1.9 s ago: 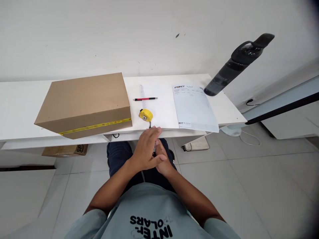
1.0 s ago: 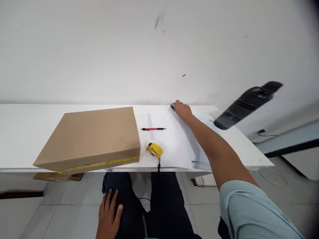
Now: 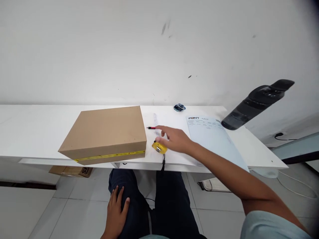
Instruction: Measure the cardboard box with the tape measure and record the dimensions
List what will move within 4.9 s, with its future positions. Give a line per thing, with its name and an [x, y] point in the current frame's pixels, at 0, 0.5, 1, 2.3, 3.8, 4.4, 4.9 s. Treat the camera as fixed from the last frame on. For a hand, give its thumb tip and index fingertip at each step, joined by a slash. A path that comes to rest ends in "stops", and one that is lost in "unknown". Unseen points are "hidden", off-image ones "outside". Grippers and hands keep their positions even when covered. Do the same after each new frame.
yellow tape measure: [159, 147] [160, 148] [155, 217] [156, 134] [141, 105] [126, 102] [128, 103]
left hand: [126, 198]/[123, 188] [126, 203]/[123, 192] [134, 221]/[141, 211] [40, 161]/[48, 150] [123, 183]/[128, 195] [130, 162]/[132, 157] [129, 149]/[134, 144]
right hand: [156, 137]/[155, 127] [157, 151]/[158, 138] [154, 233]/[150, 202] [158, 136]/[151, 126] [138, 111]/[141, 91] [128, 107]/[125, 94] [128, 107]/[127, 95]

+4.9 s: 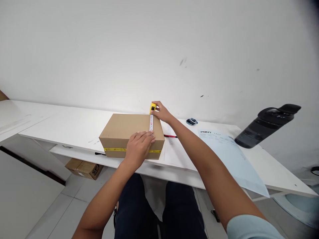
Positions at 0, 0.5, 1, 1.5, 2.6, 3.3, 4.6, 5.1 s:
yellow tape measure: [153, 108] [154, 108] [192, 120] [180, 188] [167, 153] [166, 148] [170, 200] [175, 154]
left hand: [152, 140]/[156, 137] [152, 142]/[157, 136] [141, 149]/[149, 148] [163, 198]/[168, 195] [101, 152]/[103, 145] [109, 151]/[107, 142] [157, 211]/[158, 203] [102, 145]/[107, 140]
right hand: [151, 112]/[151, 103] [151, 112]/[150, 102] [172, 127]/[180, 113] [172, 190]/[171, 181] [176, 159]/[171, 151] [173, 155]/[168, 148] [168, 214]/[167, 204] [167, 154]/[158, 140]

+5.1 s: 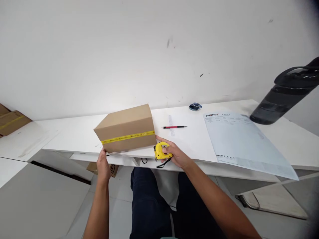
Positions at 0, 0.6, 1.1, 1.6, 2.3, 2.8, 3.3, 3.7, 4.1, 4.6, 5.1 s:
yellow tape measure: [162, 151] [158, 138] [149, 134] [159, 123] stops
cardboard box with yellow tape: [127, 129] [124, 124] [118, 121] stops
red and black pen: [174, 127] [174, 127] [174, 127] [172, 120] [183, 130] [183, 130] [184, 129] [184, 130] [184, 130] [185, 129] [188, 127]
left hand: [101, 149]/[107, 143] [112, 130]/[101, 126] [156, 147]/[150, 138] [160, 142]/[155, 132] [159, 136]/[160, 130] [160, 137]/[161, 131] stops
right hand: [162, 149]/[154, 136] [154, 136]/[157, 129] [151, 130]/[154, 132] [178, 123]/[179, 124] [171, 129]/[175, 136] [172, 129]/[176, 136] [173, 129]/[176, 136] [173, 129]/[176, 136] [174, 129]/[177, 136] [175, 129]/[179, 135] [177, 125]/[179, 132]

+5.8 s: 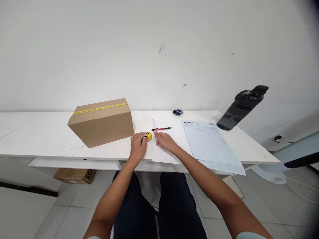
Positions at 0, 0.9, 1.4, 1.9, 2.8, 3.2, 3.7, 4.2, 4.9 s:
yellow tape measure: [148, 136] [111, 140] [138, 101] [133, 104] [114, 142] [110, 134] [108, 119] [130, 121] [139, 128]
left hand: [144, 137]/[148, 137] [99, 142]/[102, 153] [50, 124]/[50, 132] [72, 121]/[73, 127] [103, 95]/[101, 93] [108, 101]/[105, 105] [110, 102]/[105, 107] [73, 93]/[75, 95] [64, 143]/[64, 143]
right hand: [155, 130]/[154, 136] [110, 150]/[108, 135] [139, 104]/[141, 95] [133, 107]/[135, 98] [104, 145]/[106, 129] [104, 136]/[107, 121] [103, 124]/[108, 110] [136, 127]/[129, 117] [146, 130]/[139, 127]

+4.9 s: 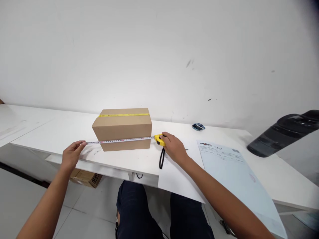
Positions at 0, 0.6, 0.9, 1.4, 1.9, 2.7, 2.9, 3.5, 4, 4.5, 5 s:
yellow tape measure: [159, 139] [152, 138] [152, 137] [153, 137] [153, 223] [162, 161] [166, 139] [175, 134] stops
red and black pen: [177, 150] [177, 150] [177, 150] [177, 150] [177, 150] [177, 148] [176, 145] [197, 137] [192, 154] stops
left hand: [85, 143]/[84, 143] [100, 137]/[99, 136] [100, 136]/[99, 137] [98, 136]/[97, 136] [136, 213]/[140, 223] [154, 151]/[153, 143] [162, 130]/[163, 132] [170, 125]/[173, 129] [172, 126]/[175, 131] [172, 127]/[176, 132] [173, 127]/[177, 133]
right hand: [167, 142]/[159, 137] [159, 140]/[153, 136] [159, 139]/[153, 135] [161, 141]/[153, 135] outside/[147, 211] [182, 149]/[181, 140] [182, 147]/[178, 145] [194, 135]/[196, 134] [177, 151]/[181, 160] stops

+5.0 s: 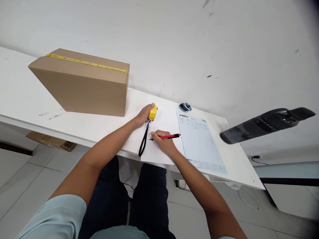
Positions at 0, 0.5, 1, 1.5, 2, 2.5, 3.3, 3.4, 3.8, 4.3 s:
yellow tape measure: [153, 112] [153, 113] [154, 114] [158, 121] [154, 123] [145, 124] [149, 123] [149, 123] [145, 120] [153, 149]
cardboard box with yellow tape: [85, 82] [85, 82] [85, 82] [85, 82] [85, 82] [85, 82] [67, 97] [64, 97] [80, 113] [21, 150]
left hand: [154, 102]/[157, 110] [154, 102]/[156, 109] [156, 104]/[158, 113] [163, 119]/[159, 120] [159, 122]/[156, 121] [149, 115]/[149, 117] unknown
right hand: [151, 132]/[154, 141] [152, 131]/[155, 140] [154, 130]/[156, 139] [155, 130]/[158, 138] [158, 128]/[159, 137] [170, 127]/[172, 121] [121, 116]/[121, 96] [124, 119]/[122, 100] [137, 117]/[148, 107] [163, 154]/[155, 129]

